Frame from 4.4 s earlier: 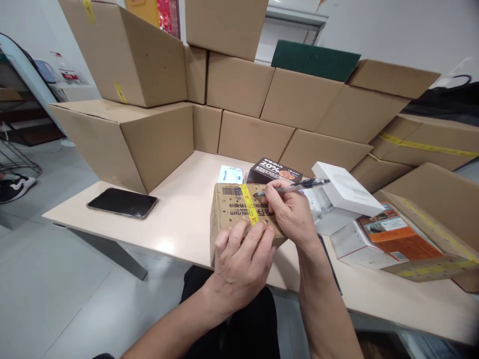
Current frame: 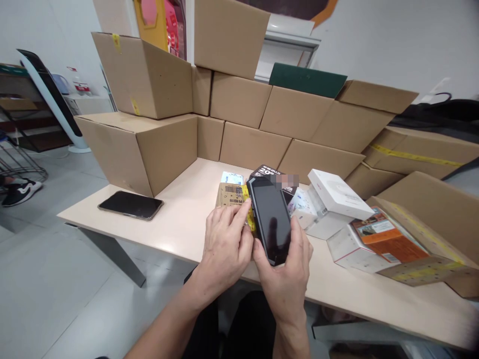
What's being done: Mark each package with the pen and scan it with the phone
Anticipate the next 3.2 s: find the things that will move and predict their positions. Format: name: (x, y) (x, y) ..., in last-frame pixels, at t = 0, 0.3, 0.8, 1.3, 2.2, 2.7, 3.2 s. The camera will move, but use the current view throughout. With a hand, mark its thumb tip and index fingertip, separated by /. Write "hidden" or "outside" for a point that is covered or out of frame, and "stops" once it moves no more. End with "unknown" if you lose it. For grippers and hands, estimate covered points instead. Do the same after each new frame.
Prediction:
small brown box with yellow tape: (234, 199) (233, 199) (233, 199) (245, 211) (200, 216) (188, 219) (181, 199)
left hand: (244, 227)/(252, 200) (245, 227)/(252, 200) (245, 227)/(252, 200) (245, 227)/(253, 204) (189, 245)/(173, 232) (181, 251)/(163, 231) (201, 219)/(192, 204)
right hand: (258, 240)/(294, 216) (258, 240)/(297, 216) (258, 240)/(297, 215) (271, 246)/(315, 227) (311, 280)/(344, 271) (314, 280)/(339, 274) (314, 281)/(337, 275)

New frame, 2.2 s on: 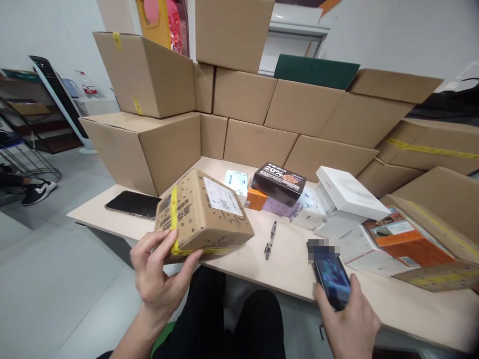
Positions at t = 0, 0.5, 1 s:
small brown box with yellow tape: (202, 216) (190, 220) (183, 200)
left hand: (192, 247)/(175, 233) (185, 251)/(165, 233) (204, 219)/(194, 204)

